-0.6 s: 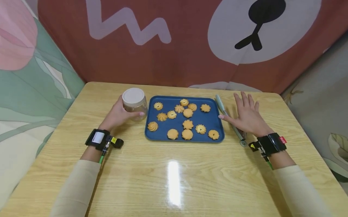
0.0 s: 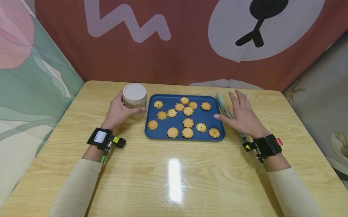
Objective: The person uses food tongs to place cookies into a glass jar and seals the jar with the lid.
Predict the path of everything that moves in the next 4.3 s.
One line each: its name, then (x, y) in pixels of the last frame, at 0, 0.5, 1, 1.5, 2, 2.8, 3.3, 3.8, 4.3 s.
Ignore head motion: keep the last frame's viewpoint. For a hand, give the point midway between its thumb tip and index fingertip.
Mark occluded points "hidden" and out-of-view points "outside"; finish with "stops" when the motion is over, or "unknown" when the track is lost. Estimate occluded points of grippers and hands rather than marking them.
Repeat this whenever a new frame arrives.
clear glass jar: (135, 103) (157, 109) (178, 129) (184, 139) (184, 149) (176, 132) (176, 134) (174, 134) (173, 127)
white jar lid: (134, 92) (164, 100) (192, 124) (197, 137) (199, 148) (190, 132) (190, 134) (189, 134) (198, 124)
left hand: (139, 98) (164, 106) (186, 126) (192, 137) (195, 149) (184, 132) (183, 135) (180, 134) (176, 127)
right hand: (225, 104) (211, 105) (195, 121) (193, 132) (194, 143) (187, 131) (190, 124) (186, 135) (198, 128)

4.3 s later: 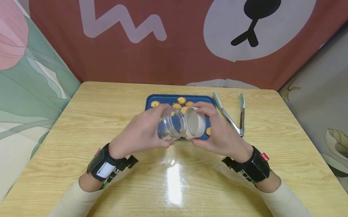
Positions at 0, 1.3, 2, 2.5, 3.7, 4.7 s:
clear glass jar: (170, 125) (130, 104) (131, 105) stops
white jar lid: (195, 123) (180, 161) (178, 157) stops
metal tongs with mint tips: (233, 117) (233, 117) (233, 117) (233, 117) (235, 115) (243, 104)
left hand: (173, 126) (133, 99) (135, 101) (135, 101) (135, 103) (135, 105)
right hand: (194, 126) (180, 163) (177, 158) (179, 153) (231, 120) (242, 108)

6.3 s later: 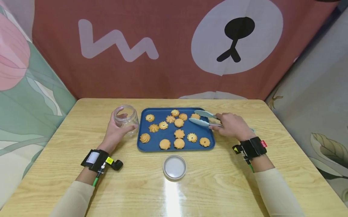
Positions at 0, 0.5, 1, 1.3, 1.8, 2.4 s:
metal tongs with mint tips: (216, 122) (217, 122) (215, 121) (211, 119) (198, 112) (175, 107)
star-shaped butter cookie: (195, 117) (196, 117) (193, 116) (187, 115) (174, 110) (150, 106)
right hand: (214, 124) (215, 123) (213, 122) (207, 120) (195, 115) (172, 110)

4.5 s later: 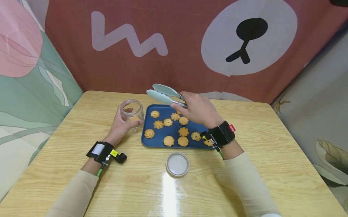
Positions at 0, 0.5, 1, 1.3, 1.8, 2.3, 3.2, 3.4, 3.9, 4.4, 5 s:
metal tongs with mint tips: (179, 101) (193, 106) (205, 116) (208, 121) (207, 123) (208, 123) (207, 120) (205, 119) (197, 113) (187, 106) (175, 101)
round butter cookie: (183, 121) (183, 121) (183, 121) (183, 121) (183, 121) (184, 121) (183, 118) (181, 117) (172, 110) (160, 104) (148, 99)
right hand: (177, 104) (189, 107) (203, 120) (205, 122) (204, 124) (205, 124) (203, 122) (201, 120) (194, 116) (183, 109) (171, 103)

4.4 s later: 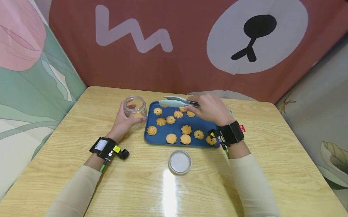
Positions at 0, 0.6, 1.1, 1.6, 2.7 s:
metal tongs with mint tips: (191, 104) (179, 99) (166, 101) (160, 104) (165, 101)
round butter cookie: (164, 102) (152, 96) (139, 99) (133, 102) (134, 114)
right hand: (187, 107) (175, 101) (162, 103) (156, 105) (161, 105)

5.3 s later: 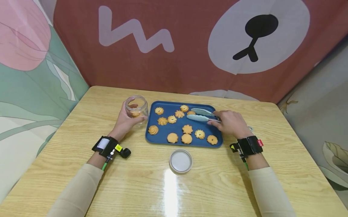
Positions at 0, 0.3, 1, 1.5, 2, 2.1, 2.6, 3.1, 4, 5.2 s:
metal tongs with mint tips: (215, 118) (215, 118) (211, 113) (204, 109) (191, 106) (188, 105) (170, 102) (162, 102) (169, 102) (202, 112)
swirled butter cookie: (191, 113) (192, 113) (187, 109) (180, 106) (166, 103) (162, 102) (143, 99) (135, 99) (141, 113) (141, 113)
right hand: (212, 119) (212, 119) (208, 116) (201, 111) (188, 107) (185, 107) (167, 103) (159, 104) (167, 103) (199, 113)

